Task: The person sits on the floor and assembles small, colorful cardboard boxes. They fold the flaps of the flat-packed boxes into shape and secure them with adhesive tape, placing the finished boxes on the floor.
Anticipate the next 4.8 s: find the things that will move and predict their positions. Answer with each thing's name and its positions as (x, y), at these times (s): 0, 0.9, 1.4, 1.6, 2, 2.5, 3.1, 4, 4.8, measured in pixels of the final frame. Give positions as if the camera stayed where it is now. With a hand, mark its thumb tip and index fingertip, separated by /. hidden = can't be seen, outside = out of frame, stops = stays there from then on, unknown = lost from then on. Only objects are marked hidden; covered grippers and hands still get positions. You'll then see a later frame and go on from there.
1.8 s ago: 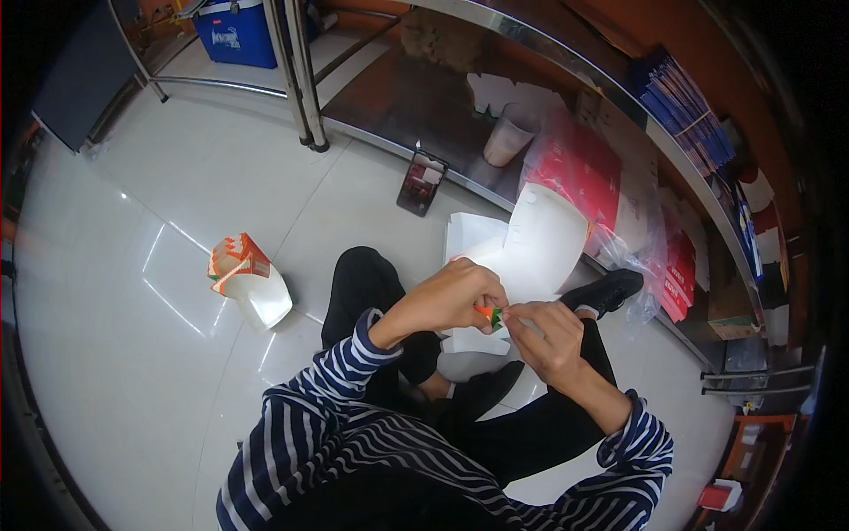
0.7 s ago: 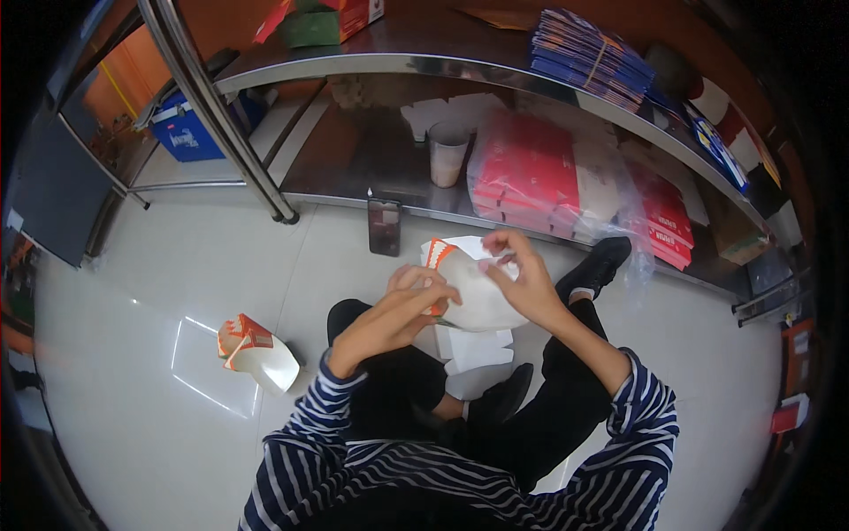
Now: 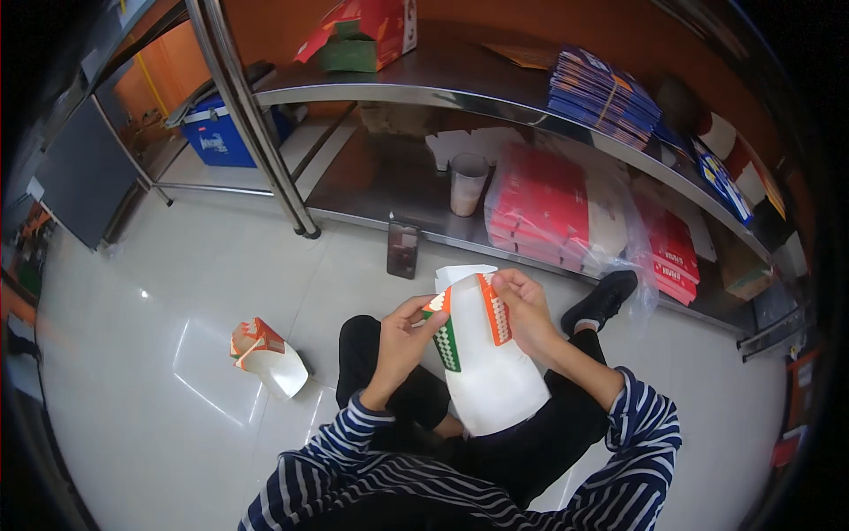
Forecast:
orange, green and white clamshell box: (483, 352) (365, 371) (190, 415) (198, 425) (191, 431) (260, 415) (318, 412) (358, 386) (267, 381)
left hand: (444, 314)/(439, 294) (388, 352)/(382, 335) (202, 433)/(200, 414) (189, 436)/(188, 427) (177, 442)/(174, 445) (240, 410)/(233, 410) (301, 397)/(294, 395) (275, 348)/(238, 315) (273, 338)/(267, 345)
right hand: (493, 281)/(486, 283) (444, 320)/(441, 307) (433, 334)/(421, 326) (438, 326)/(430, 321) (479, 297)/(476, 295) (457, 305)/(455, 303) (423, 358)/(403, 330) (411, 350)/(411, 350) (308, 347)/(293, 345)

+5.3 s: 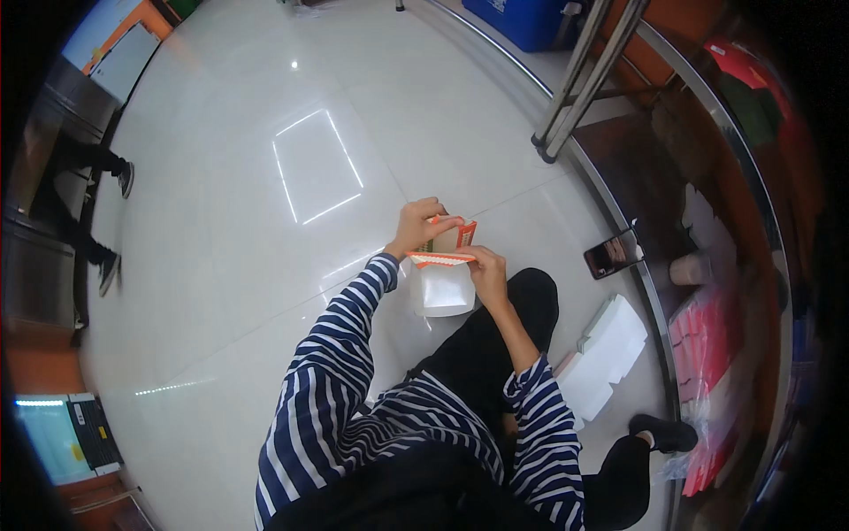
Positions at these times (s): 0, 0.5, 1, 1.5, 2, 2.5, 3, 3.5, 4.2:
left hand: (461, 223)/(444, 220) (377, 218)/(402, 211) (399, 271)/(398, 271) (432, 318)/(427, 284) (530, 400)/(546, 388) (535, 382)/(562, 385) (536, 370)/(561, 380) (536, 365)/(553, 365) (630, 364)/(639, 365)
right hand: (467, 259)/(461, 248) (455, 279)/(466, 273) (457, 275)/(471, 250) (444, 281)/(460, 254) (603, 378)/(578, 384) (578, 363)/(550, 354) (584, 379)/(557, 369) (566, 337)/(543, 337) (650, 399)/(669, 387)

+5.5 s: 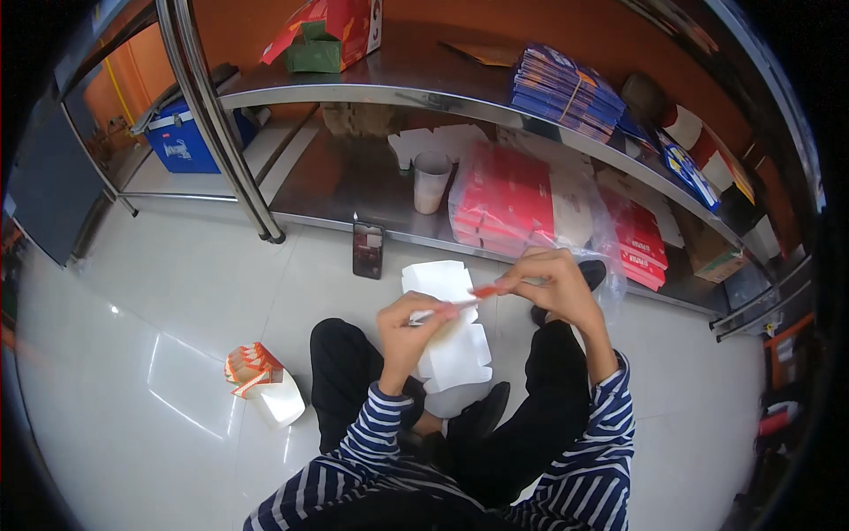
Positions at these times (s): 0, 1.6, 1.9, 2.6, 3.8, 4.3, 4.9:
orange, green and yellow printed clamshell box: (459, 301) (437, 293) (424, 297) (444, 311) (470, 317) (448, 283) (415, 325)
left hand: (452, 314)/(449, 300) (464, 335)/(467, 326) (461, 341)/(467, 333) (481, 337)/(462, 319) (440, 330)/(442, 316) (389, 305)/(383, 282) (400, 305)/(392, 286)
right hand: (510, 294)/(507, 284) (491, 322)/(475, 319) (485, 327)/(472, 327) (491, 341)/(481, 335) (485, 302)/(487, 293) (502, 260)/(492, 242) (440, 331)/(438, 319)

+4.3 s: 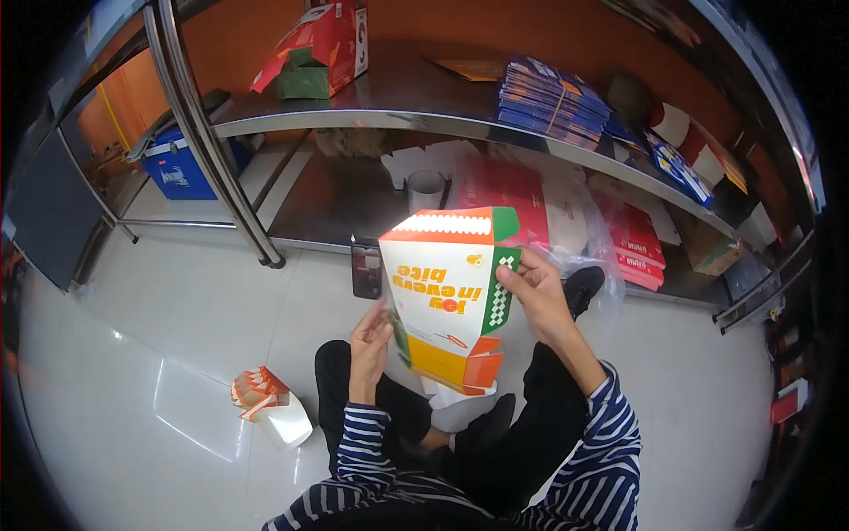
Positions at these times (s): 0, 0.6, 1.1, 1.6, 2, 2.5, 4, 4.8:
orange, green and yellow printed clamshell box: (448, 299) (412, 345) (411, 354) (425, 334) (432, 332) (468, 313) (481, 333) (493, 329)
left hand: (392, 325)/(384, 302) (402, 324)/(393, 306) (418, 374)/(421, 345) (430, 383)/(432, 347) (434, 386)/(438, 352) (433, 348)/(420, 326) (442, 353)/(445, 348) (455, 362)/(458, 354)
right hand: (499, 275)/(488, 258) (442, 348)/(439, 336) (442, 365)/(433, 352) (441, 358)/(440, 343) (435, 363)/(437, 346) (532, 274)/(515, 269) (469, 341)/(469, 333) (466, 348)/(461, 347)

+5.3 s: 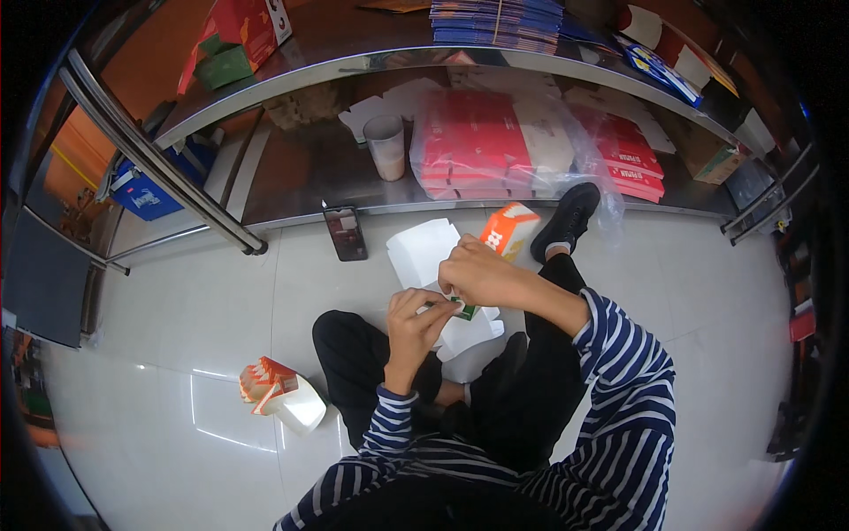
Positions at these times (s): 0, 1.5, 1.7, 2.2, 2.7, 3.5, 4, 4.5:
orange, green and yellow printed clamshell box: (483, 269) (470, 300) (468, 305) (445, 284) (448, 289) (433, 308) (433, 290) (412, 266)
left hand: (453, 312)/(454, 304) (456, 320)/(439, 296) (451, 328)/(440, 294) (407, 318)/(392, 301) (420, 315)/(412, 296) (412, 304)/(411, 290) (400, 284)/(392, 283) (412, 303)/(406, 277)
right hand: (458, 293)/(448, 289) (464, 320)/(446, 295) (473, 328)/(450, 303) (475, 297)/(463, 281) (520, 525)/outside (472, 254)/(461, 222) (438, 281)/(428, 268) (426, 289)/(411, 285)

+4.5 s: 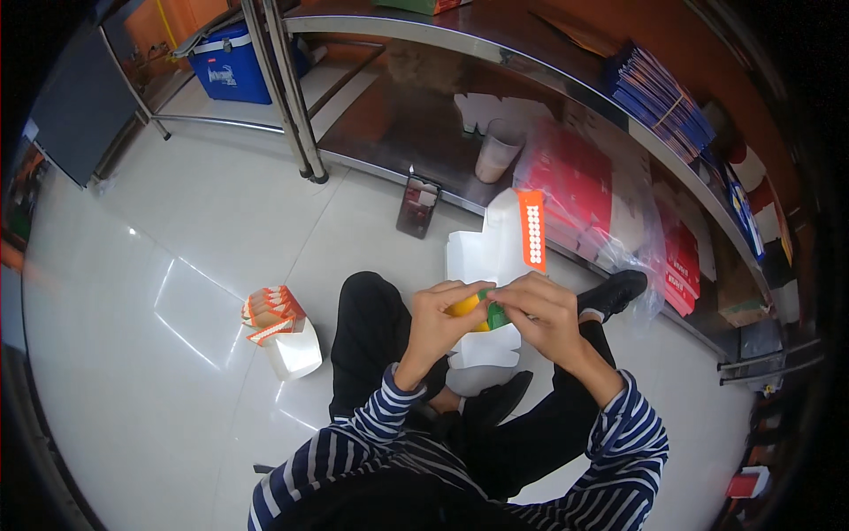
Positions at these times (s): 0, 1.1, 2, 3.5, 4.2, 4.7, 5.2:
orange, green and yellow printed clamshell box: (501, 276) (518, 267) (496, 307) (483, 267) (481, 262) (489, 317) (491, 319)
left hand: (480, 308)/(486, 282) (493, 331)/(493, 290) (479, 304)/(474, 290) (492, 309)/(489, 294) (464, 293)/(434, 234) (467, 294)/(468, 294) (486, 333)/(490, 326)
right hand: (507, 303)/(499, 294) (508, 308)/(508, 292) (515, 272)/(509, 271) (504, 313)/(503, 294) (551, 279)/(535, 271) (535, 297)/(508, 287) (532, 326)/(533, 312)

